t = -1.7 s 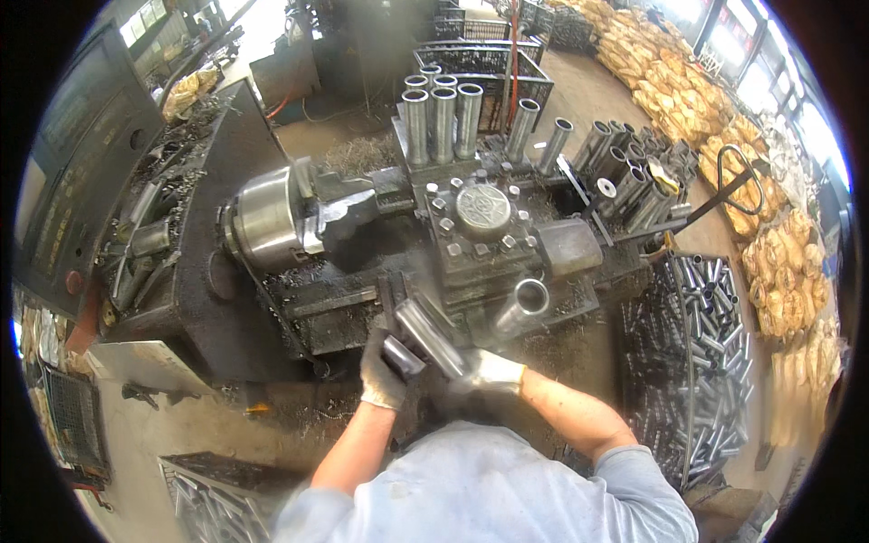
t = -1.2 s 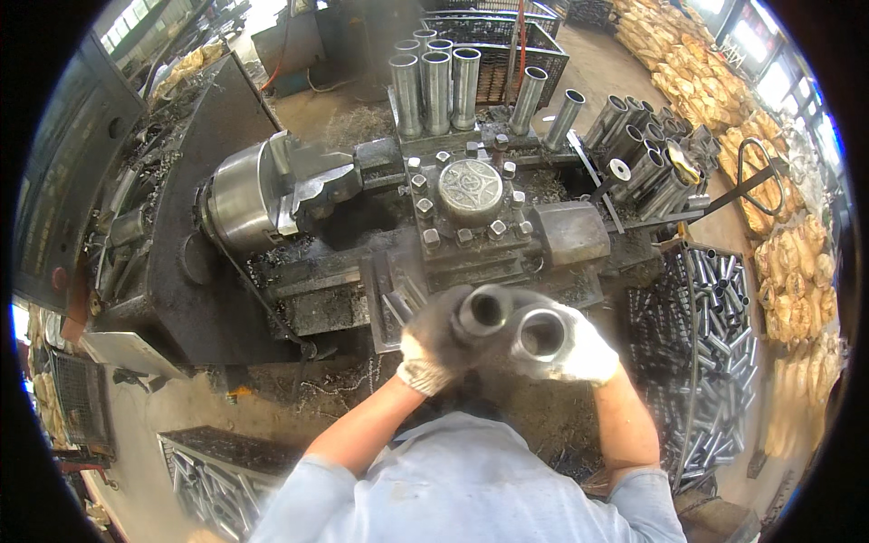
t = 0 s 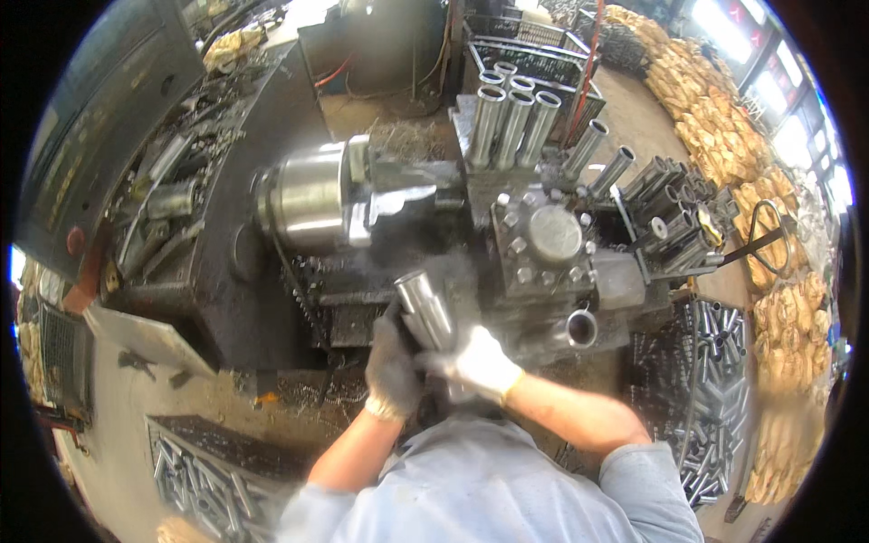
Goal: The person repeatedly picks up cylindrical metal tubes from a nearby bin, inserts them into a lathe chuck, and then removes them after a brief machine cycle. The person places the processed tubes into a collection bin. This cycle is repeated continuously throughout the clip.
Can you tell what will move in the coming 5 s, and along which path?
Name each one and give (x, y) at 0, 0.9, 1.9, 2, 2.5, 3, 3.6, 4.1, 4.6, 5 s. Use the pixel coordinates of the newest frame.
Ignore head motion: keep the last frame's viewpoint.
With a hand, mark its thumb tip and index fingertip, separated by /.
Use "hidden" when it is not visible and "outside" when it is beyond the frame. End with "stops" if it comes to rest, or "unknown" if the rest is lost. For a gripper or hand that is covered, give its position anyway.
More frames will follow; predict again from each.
flared steel tube: (572, 330) (572, 330) (572, 330) (572, 330) (572, 330) (536, 369) outside outside stops
flared steel tube: (428, 312) (444, 196) (449, 192) (449, 192) (449, 192) (449, 192) hidden hidden hidden hidden
left hand: (368, 322)/(416, 293) (275, 415)/(290, 414) (197, 366)/(171, 363) (154, 281)/(127, 265) (300, 368)/(294, 357) (429, 540)/(431, 537) outside outside/(614, 541) outside outside
right hand: (417, 363)/(435, 330) (466, 218)/(452, 189) (626, 244)/(627, 218) (626, 269)/(626, 245) (602, 346)/(602, 322) (521, 363)/(520, 339) outside outside unknown

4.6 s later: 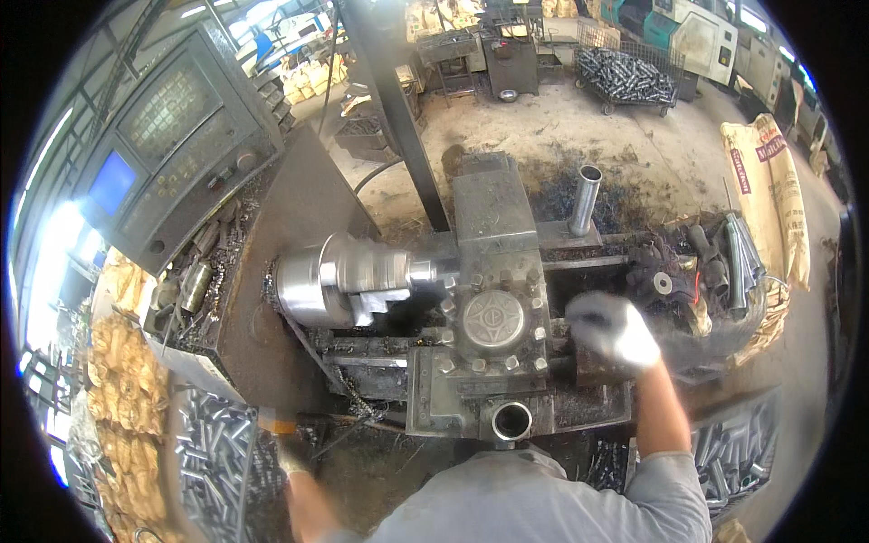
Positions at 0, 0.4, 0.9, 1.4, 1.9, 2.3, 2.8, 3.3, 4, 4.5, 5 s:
flared steel tube: (511, 425) (511, 425) (511, 425) (511, 425) (511, 425) (511, 425) (511, 425) (511, 425) (352, 407) (367, 268) (435, 272)
flared steel tube: (422, 271) (422, 271) (427, 271) (527, 180) (363, 407) (449, 423) hidden hidden hidden hidden hidden
split metal clamping sleeve: hidden hidden hidden (543, 204) (401, 415) (413, 418) (435, 393) (435, 393) (435, 393) (398, 276) hidden
left hand: (298, 435)/(290, 433) (366, 428)/(364, 425) (338, 303)/(310, 262) (351, 279)/(339, 222) (389, 414)/(403, 374) (404, 388)/(425, 389) (368, 370)/(381, 369) (372, 383)/(390, 385) (344, 372)/(371, 376) (410, 347)/(431, 348) (331, 423)/(338, 420)
right hand: (574, 334)/(569, 313) (474, 276)/(463, 259) (439, 289)/(450, 280) (521, 233)/(550, 183) (407, 440)/(437, 380) (461, 460)/(475, 449) (718, 467)/(709, 477) (630, 436)/(651, 407) (441, 404)/(456, 384) (396, 314)/(398, 259) (450, 297)/(448, 268)

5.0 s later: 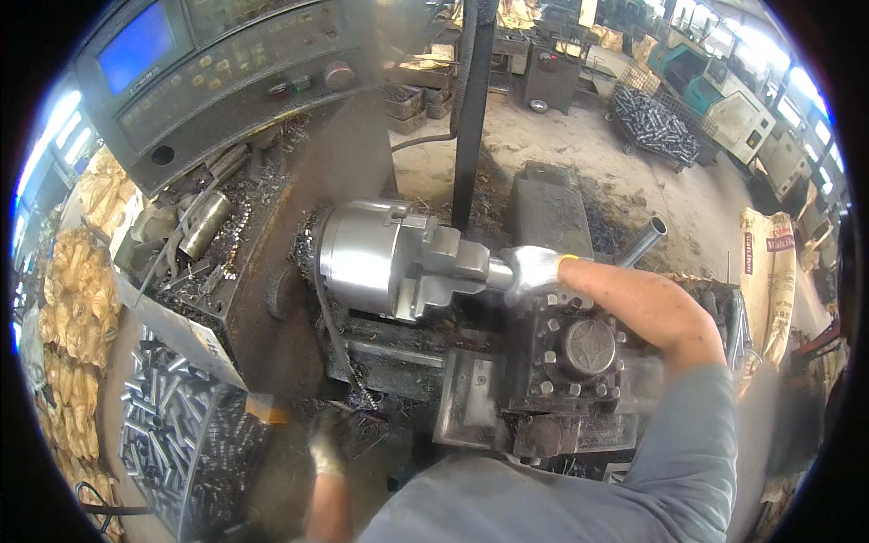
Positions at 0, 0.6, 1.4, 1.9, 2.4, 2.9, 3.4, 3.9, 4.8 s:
flared steel tube: (500, 274) (503, 252) (496, 277) hidden hidden hidden hidden hidden hidden
left hand: (328, 413)/(335, 408) (265, 416)/(275, 415) (310, 157)/(282, 107) outside outside outside outside outside (204, 535)/(202, 539)
right hand: (513, 306)/(507, 273) (506, 278)/(502, 235) (480, 462)/(470, 440) (375, 488)/(369, 481) (333, 538)/(328, 529) (288, 519)/(289, 512) (254, 497)/(253, 491) (267, 518)/(265, 509) (178, 510)/(178, 506)

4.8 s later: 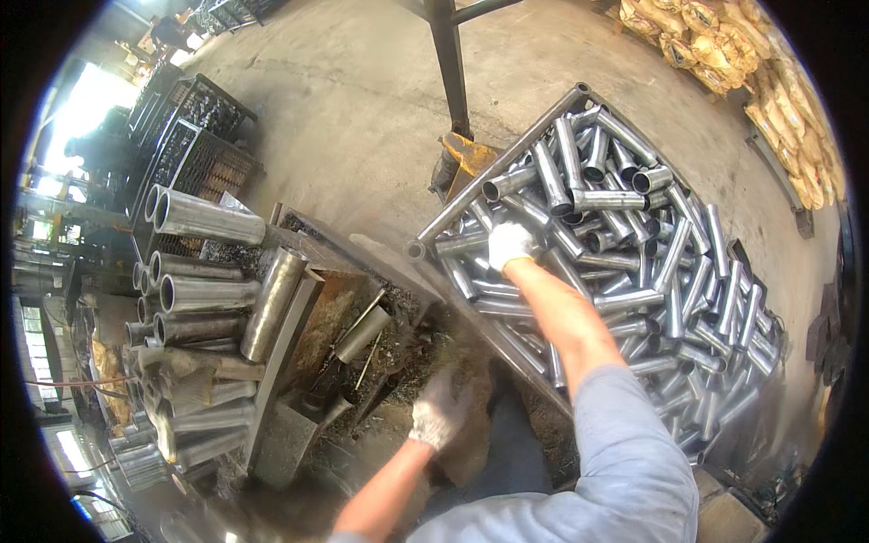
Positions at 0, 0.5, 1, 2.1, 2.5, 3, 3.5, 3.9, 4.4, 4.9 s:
flared steel tube: (177, 525) (177, 525) (177, 525) (177, 525) (182, 497) (152, 471) outside (266, 541) outside outside
flared steel tube: (505, 225) (446, 426) outside outside stops
flared steel tube: hidden (548, 243) (566, 262) outside outside outside outside outside outside outside
split metal clamping sleeve: hidden hidden hidden hidden hidden (157, 459) outside outside outside outside
left hand: (466, 391)/(450, 365) (446, 442)/(432, 420) outside outside (185, 534)/(170, 536) (187, 534)/(172, 535) outside outside outside outside
right hand: (493, 238)/(500, 231) (526, 244)/(530, 247) (550, 270)/(567, 248) outside (192, 510)/(193, 492) (167, 486)/(151, 461) outside outside outside outside

